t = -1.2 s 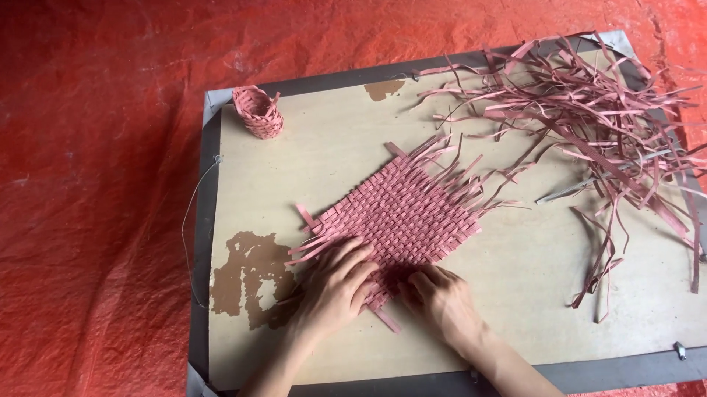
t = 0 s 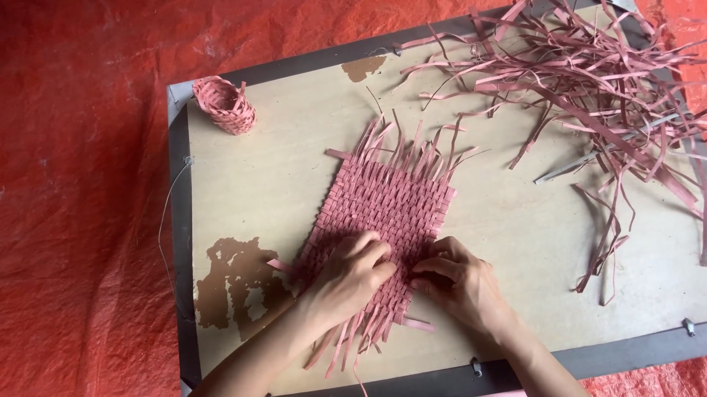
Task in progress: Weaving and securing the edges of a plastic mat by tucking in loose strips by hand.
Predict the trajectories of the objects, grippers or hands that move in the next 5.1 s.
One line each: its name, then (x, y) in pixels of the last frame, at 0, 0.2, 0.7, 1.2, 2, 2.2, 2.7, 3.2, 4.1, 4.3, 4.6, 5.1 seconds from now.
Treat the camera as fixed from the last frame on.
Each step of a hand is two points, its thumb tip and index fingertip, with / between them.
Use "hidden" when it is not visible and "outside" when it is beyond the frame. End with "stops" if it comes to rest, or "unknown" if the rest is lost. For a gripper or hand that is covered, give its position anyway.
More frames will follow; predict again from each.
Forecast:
left hand: (382, 273)/(383, 268) (389, 274)/(381, 272) (379, 264)/(381, 271) (383, 270)/(388, 274) (394, 271)/(395, 267) (383, 267)/(389, 265) (385, 279)/(385, 279) (399, 293)/(388, 280) stops

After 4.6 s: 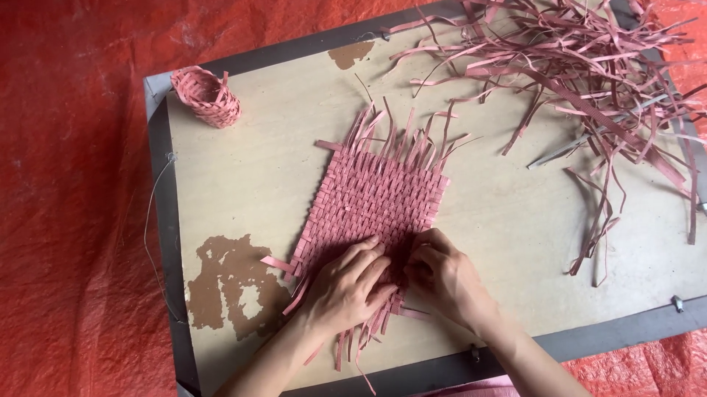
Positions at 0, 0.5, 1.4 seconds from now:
left hand: (398, 285)/(387, 261) (395, 285)/(386, 255) (398, 291)/(369, 237)

